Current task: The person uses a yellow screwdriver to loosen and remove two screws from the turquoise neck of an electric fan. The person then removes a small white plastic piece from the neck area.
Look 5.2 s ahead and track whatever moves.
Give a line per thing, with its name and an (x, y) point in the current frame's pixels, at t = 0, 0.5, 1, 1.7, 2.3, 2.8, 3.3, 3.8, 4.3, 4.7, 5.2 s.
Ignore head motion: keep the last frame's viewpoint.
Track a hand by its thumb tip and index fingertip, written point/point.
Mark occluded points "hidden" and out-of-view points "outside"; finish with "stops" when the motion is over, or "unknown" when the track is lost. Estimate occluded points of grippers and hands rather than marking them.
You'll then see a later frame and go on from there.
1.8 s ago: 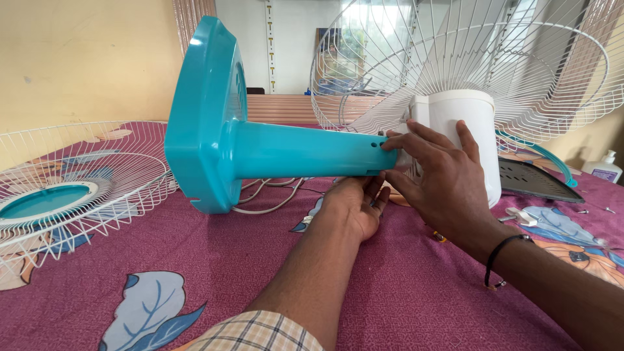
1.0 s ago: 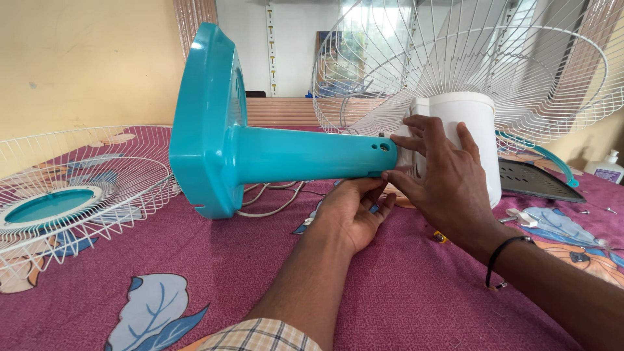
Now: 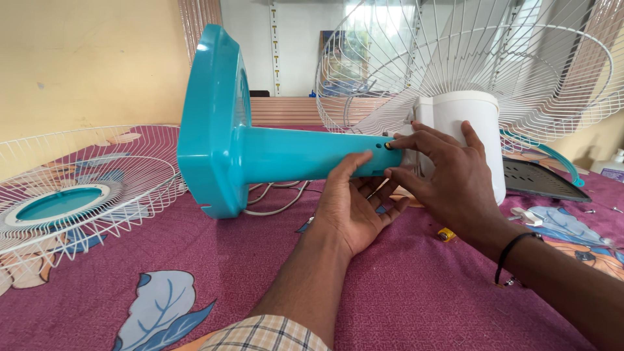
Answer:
yellow screwdriver: (448, 234) (448, 234) (448, 234) (447, 232) (512, 256) (531, 192) (468, 112) (436, 111) (433, 106) (424, 109) (416, 109)
right hand: (391, 175)/(396, 147) (397, 171)/(392, 144) (516, 196)/(508, 187) (462, 240)/(438, 221) (527, 264)/(502, 251) (551, 179)/(545, 177) (512, 90)/(506, 79) (465, 93)/(472, 79) (463, 87)/(468, 73) (445, 90)/(461, 78) (418, 94)/(436, 96)

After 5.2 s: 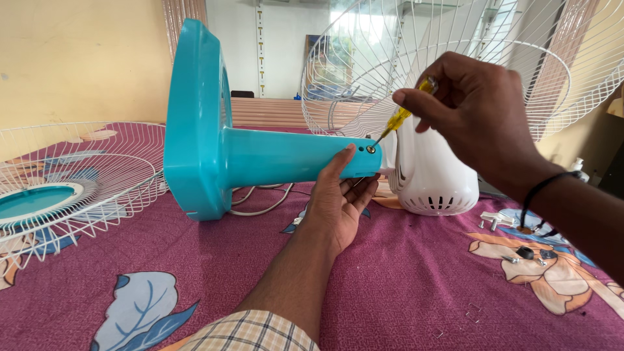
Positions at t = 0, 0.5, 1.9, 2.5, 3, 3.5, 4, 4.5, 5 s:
yellow screwdriver: (402, 114) (414, 119) (401, 117) (401, 113) (402, 119) (406, 121) (408, 118) (402, 116) (398, 119)
right hand: (405, 100)/(422, 102) (420, 83)/(438, 96) (414, 93)/(405, 79) (412, 76)/(425, 97) (412, 95)/(402, 88) (408, 109)/(413, 113) (419, 91)/(407, 81) (405, 95)/(401, 100) (400, 96)/(398, 96)

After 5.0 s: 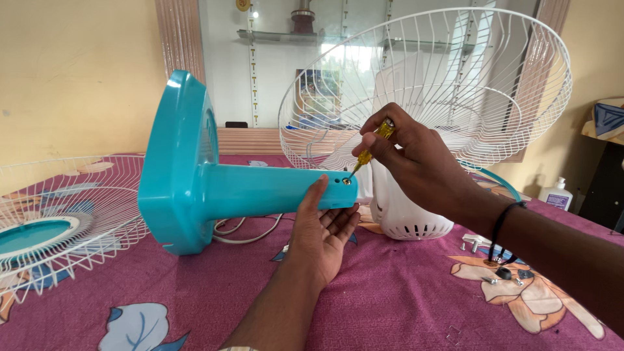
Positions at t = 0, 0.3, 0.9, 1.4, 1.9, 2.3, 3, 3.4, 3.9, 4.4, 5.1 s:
turquoise and white electric fan: (300, 188) (299, 190) (293, 194) stops
brass-coloured screw: (347, 181) (345, 184) (341, 186) (338, 187) (340, 187) (341, 188) (338, 188) stops
right hand: (366, 136)/(366, 134) (369, 145)/(360, 133) (370, 152)/(365, 150) (378, 152)/(374, 151) (381, 144)/(378, 147) (384, 150)/(383, 149) (379, 156)/(379, 145) (366, 156)/(371, 137) (378, 154)/(370, 133) (368, 140)/(367, 123) (365, 122)/(356, 122)

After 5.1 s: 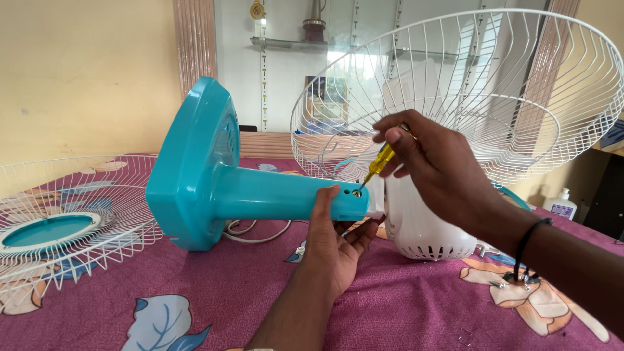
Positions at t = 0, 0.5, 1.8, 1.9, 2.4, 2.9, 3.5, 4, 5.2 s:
yellow screwdriver: (381, 160) (382, 160) (393, 167) (398, 169) (397, 171) (397, 169) (387, 164) (383, 166) (378, 173)
right hand: (387, 129)/(377, 129) (389, 142)/(388, 128) (406, 140)/(395, 130) (417, 149)/(406, 136) (420, 145)/(407, 137) (417, 153)/(412, 140) (398, 139)/(423, 160) (389, 146)/(387, 135) (372, 160)/(369, 145)

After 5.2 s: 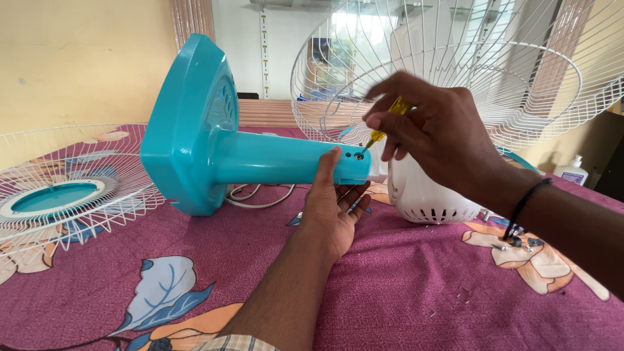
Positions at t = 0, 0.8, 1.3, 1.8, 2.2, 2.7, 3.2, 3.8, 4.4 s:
yellow screwdriver: (379, 132) (382, 128) (392, 124) (397, 125) (393, 122) (405, 118) (402, 128) (387, 122) (396, 124)
right hand: (373, 118)/(370, 102) (364, 109)/(399, 123) (400, 101)/(397, 105) (408, 114)/(404, 96) (409, 115)/(404, 88) (428, 109)/(426, 90) (423, 122)/(419, 106) (399, 112)/(394, 93) (395, 99)/(418, 127)

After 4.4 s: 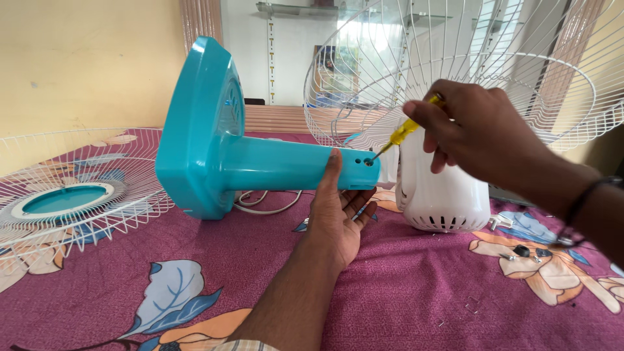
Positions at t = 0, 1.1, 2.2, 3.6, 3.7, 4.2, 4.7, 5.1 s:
yellow screwdriver: (404, 131) (411, 137) (405, 134) (398, 130) (400, 129) (406, 137) (399, 131) (391, 127)
right hand: (402, 105)/(425, 133) (439, 133)/(429, 119) (423, 125)/(415, 107) (412, 105)/(412, 94) (409, 110)/(415, 104) (415, 115)/(416, 109) (419, 104)/(408, 99) (395, 101)/(406, 105)

